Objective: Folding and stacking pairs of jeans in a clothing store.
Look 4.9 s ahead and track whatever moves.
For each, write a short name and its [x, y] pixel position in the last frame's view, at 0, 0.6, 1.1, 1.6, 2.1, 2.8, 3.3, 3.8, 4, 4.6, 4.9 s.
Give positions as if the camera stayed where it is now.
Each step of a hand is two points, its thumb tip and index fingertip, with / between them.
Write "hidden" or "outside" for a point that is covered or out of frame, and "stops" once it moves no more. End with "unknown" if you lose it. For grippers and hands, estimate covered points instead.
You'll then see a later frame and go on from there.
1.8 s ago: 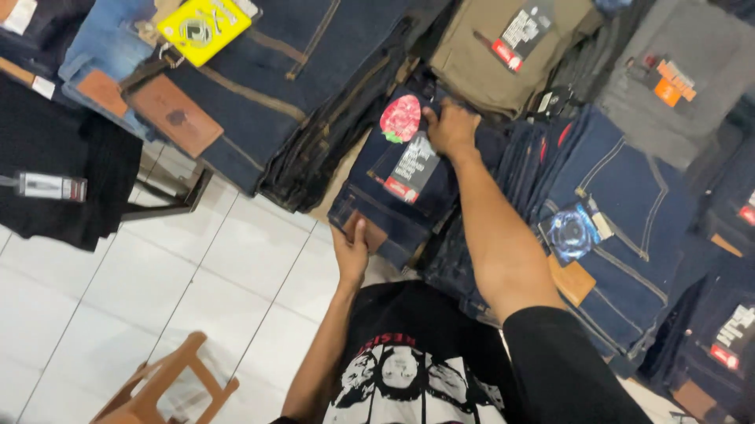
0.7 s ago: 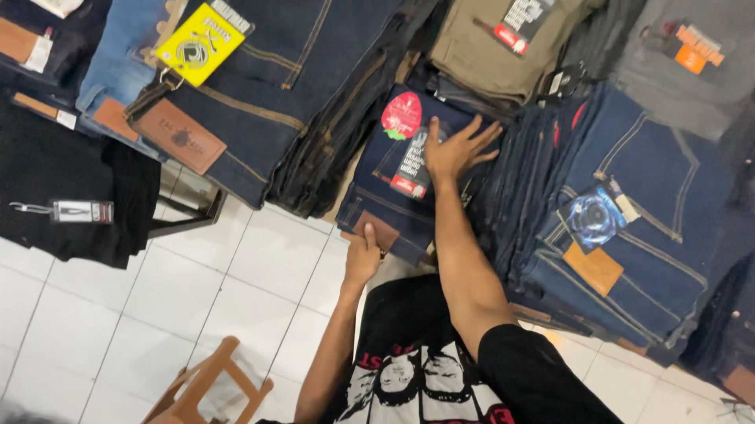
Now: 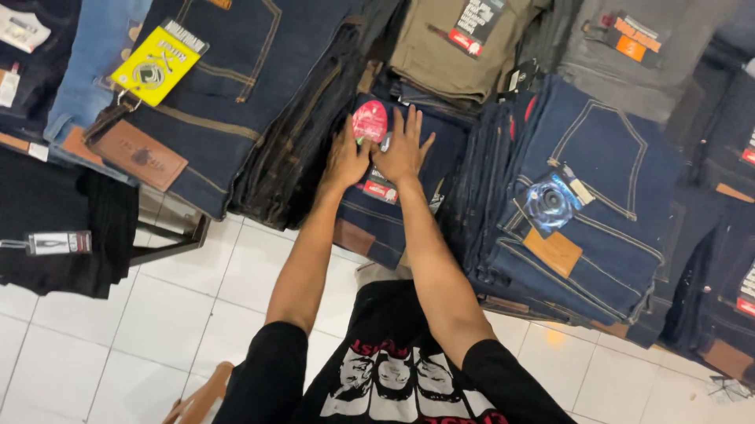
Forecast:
dark navy jeans with strawberry tag and brown patch: [390, 179] [388, 182] [396, 174] [397, 180] [404, 189] stops
blue jeans with shiny blue tag and orange patch: [592, 200] [592, 200] [592, 200] [592, 200] [592, 200] [573, 194] [528, 186] [626, 213] [604, 239] [580, 239] [606, 246]
left hand: [365, 140]/[351, 119] [380, 121]/[358, 127] [384, 132]/[352, 126] [367, 155]/[347, 150] [464, 233]/[467, 229] [563, 291]/[544, 261] [573, 265]/[509, 235] [597, 219]/[629, 163] [658, 229]/[669, 194] [646, 240]/[667, 213] [735, 248]/outside
right hand: [370, 146]/[395, 110] [387, 128]/[400, 107] [401, 162]/[435, 139] [414, 175]/[438, 156] [452, 297]/[474, 249] [595, 298]/[612, 256] [680, 236]/[678, 206] outside outside [754, 302]/outside outside

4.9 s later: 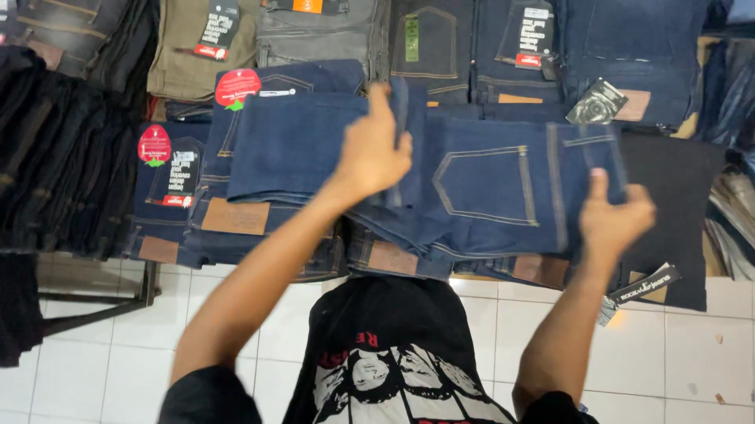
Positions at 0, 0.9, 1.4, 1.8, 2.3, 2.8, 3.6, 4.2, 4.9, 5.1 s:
blue jeans with shiny blue tag and orange patch: [427, 177] [414, 151] [415, 152] [400, 154] [424, 162] [435, 169] [425, 212] [430, 206] [414, 204] [417, 203]
left hand: [393, 138]/[374, 86] [116, 178]/[125, 195] [118, 214]/[122, 215] [44, 186]/[19, 166] [314, 199]/[329, 165] [318, 223]/[318, 188] [396, 206]/[408, 171] [399, 205]/[410, 171] [393, 162]/[384, 139] [384, 144]/[376, 142]
right hand: [601, 169]/[613, 190] [472, 220]/[473, 184] [474, 210]/[467, 191] [462, 225]/[461, 204] [419, 218]/[411, 191] [418, 242]/[417, 202] [643, 198]/[656, 180] [634, 153]/[675, 136] [577, 124]/[591, 139] [586, 120]/[598, 129]

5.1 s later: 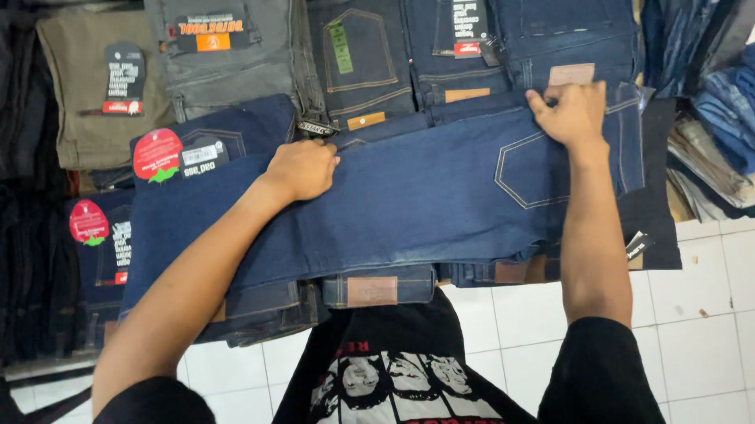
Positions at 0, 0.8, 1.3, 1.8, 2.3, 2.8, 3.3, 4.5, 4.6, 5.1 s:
blue jeans with shiny blue tag and orange patch: [387, 203] [388, 201] [381, 205] [392, 201] [400, 205] [419, 207] [409, 215] [391, 212] [390, 214] [386, 217]
left hand: [334, 159]/[326, 157] [332, 149]/[320, 163] [329, 162]/[313, 167] [333, 157]/[317, 159] [584, 148]/[589, 131] [587, 148]/[589, 151] [605, 147]/[611, 145] [519, 141]/[535, 124] [495, 146]/[505, 132] [499, 145]/[491, 140]
right hand: [535, 91]/[549, 98] [595, 87]/[606, 95] [610, 92]/[618, 106] [650, 100]/[651, 109] [665, 159]/[697, 141] [693, 129]/[714, 126] [712, 128]/[707, 124] [663, 129]/[659, 142] [638, 135]/[641, 143] [472, 274]/[490, 246]

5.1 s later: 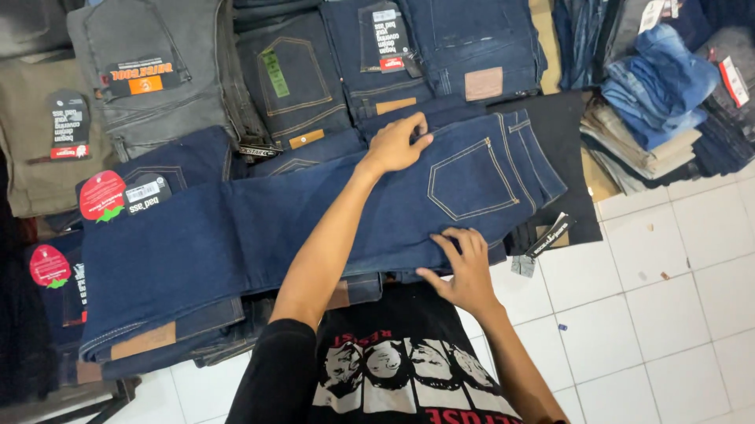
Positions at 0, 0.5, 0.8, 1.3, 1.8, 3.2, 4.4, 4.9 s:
blue jeans with shiny blue tag and orange patch: [330, 224] [327, 233] [329, 228] [328, 223] [321, 220] [333, 224] [334, 191] [313, 199]
left hand: [428, 139]/[421, 136] [421, 143]/[413, 152] [426, 140]/[415, 139] [425, 134]/[414, 138] [460, 130]/[441, 132] [473, 134]/[465, 132] [219, 149]/[188, 164] [77, 230]/[59, 276]
right hand: [419, 266]/[432, 236] [443, 259]/[441, 257] [446, 228]/[445, 228] [545, 143]/[556, 149] [518, 129]/[525, 132] [544, 114]/[552, 118] [389, 180]/[397, 143] [361, 194]/[371, 151]

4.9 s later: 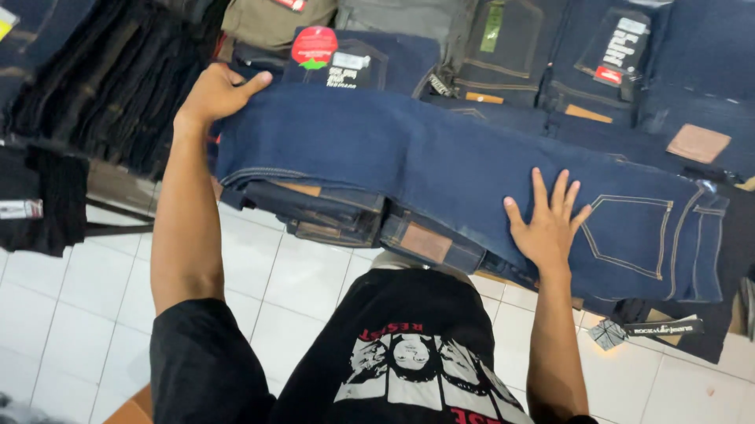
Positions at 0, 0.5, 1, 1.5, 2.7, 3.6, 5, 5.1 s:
blue jeans with shiny blue tag and orange patch: [460, 179] [442, 185] [442, 170] [373, 149] [544, 175] [539, 202] [548, 227] [572, 233]
left hand: [264, 79]/[229, 106] [243, 130]/[245, 138] [252, 152]/[262, 158] [187, 93]/[193, 102] [388, 195]/[417, 146] [393, 152]/[389, 142] [405, 185]/[405, 179] [409, 181]/[414, 173]
right hand: [503, 203]/[536, 172] [394, 213]/[384, 162] [401, 199]/[383, 166] [374, 201]/[364, 181] [567, 197]/[588, 188] [581, 240]/[621, 219] [709, 306]/[714, 310] outside

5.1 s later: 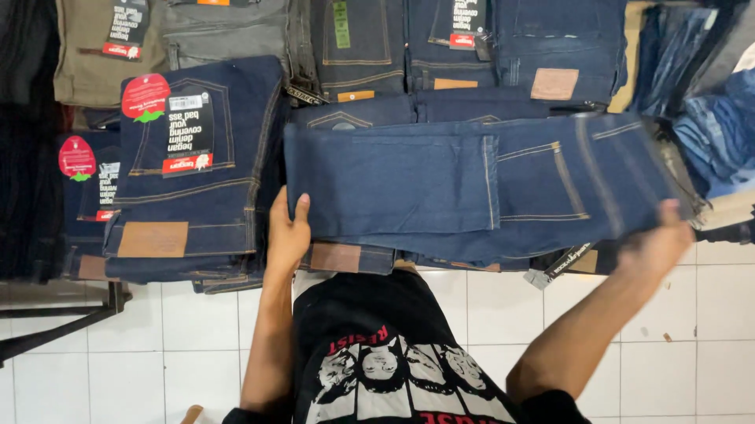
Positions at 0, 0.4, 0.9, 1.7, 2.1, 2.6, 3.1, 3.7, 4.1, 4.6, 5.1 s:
blue jeans with shiny blue tag and orange patch: [472, 188] [539, 180] [430, 190] [430, 176] [429, 176] [420, 176] [423, 191] [421, 187] [416, 185] [422, 181] [409, 186]
left hand: [303, 200]/[307, 189] [360, 204]/[342, 178] [331, 188]/[336, 172] [359, 136]/[349, 139] [376, 122]/[357, 108] [355, 144]/[362, 112] [355, 149]/[338, 128] [362, 133]/[340, 137] [345, 125]/[338, 130] [358, 132]/[338, 143] [321, 139]/[317, 158]
right hand: [669, 203]/[670, 198] outside [339, 251]/[337, 230] [493, 101]/[509, 110] [484, 95]/[505, 91] [394, 121]/[389, 110] [418, 183]/[415, 148] [486, 134]/[512, 122] [476, 112]/[506, 116] [486, 112]/[489, 125] [474, 118]/[495, 140]

